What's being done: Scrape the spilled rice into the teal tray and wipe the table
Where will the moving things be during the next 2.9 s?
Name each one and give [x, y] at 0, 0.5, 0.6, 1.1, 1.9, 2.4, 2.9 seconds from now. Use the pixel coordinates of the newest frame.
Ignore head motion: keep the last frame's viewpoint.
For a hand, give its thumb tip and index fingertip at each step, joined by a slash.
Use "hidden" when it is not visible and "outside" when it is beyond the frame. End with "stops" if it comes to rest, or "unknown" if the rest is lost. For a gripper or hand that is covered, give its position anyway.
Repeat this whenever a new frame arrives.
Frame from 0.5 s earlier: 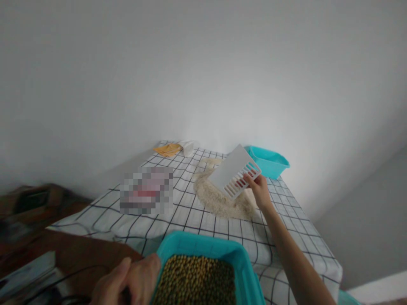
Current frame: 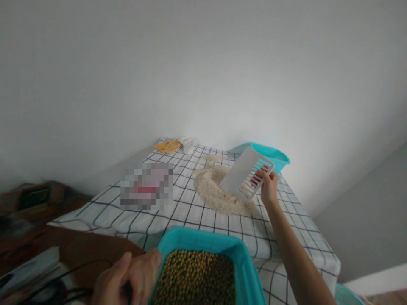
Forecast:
white slotted plastic scraper: [246, 175] [251, 178] [253, 178] [248, 178] [244, 180] [230, 183] [211, 191]
teal tray with beans: hidden [202, 277] [200, 278] [198, 284] [197, 282] [196, 282] [186, 285]
right hand: [258, 172]/[260, 174] [264, 175]/[265, 171] [264, 174]/[265, 171] [261, 176]/[265, 174] [256, 178]/[259, 175] [243, 181]/[246, 181] [226, 189]/[224, 193]

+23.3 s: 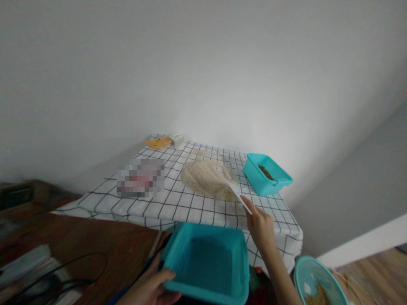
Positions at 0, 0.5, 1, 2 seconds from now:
white slotted plastic scraper: [234, 190] [240, 201] [234, 213] [248, 198]
right hand: [251, 209]/[242, 198] [247, 214]/[239, 206] [243, 229]/[232, 217] [257, 217]/[251, 213]

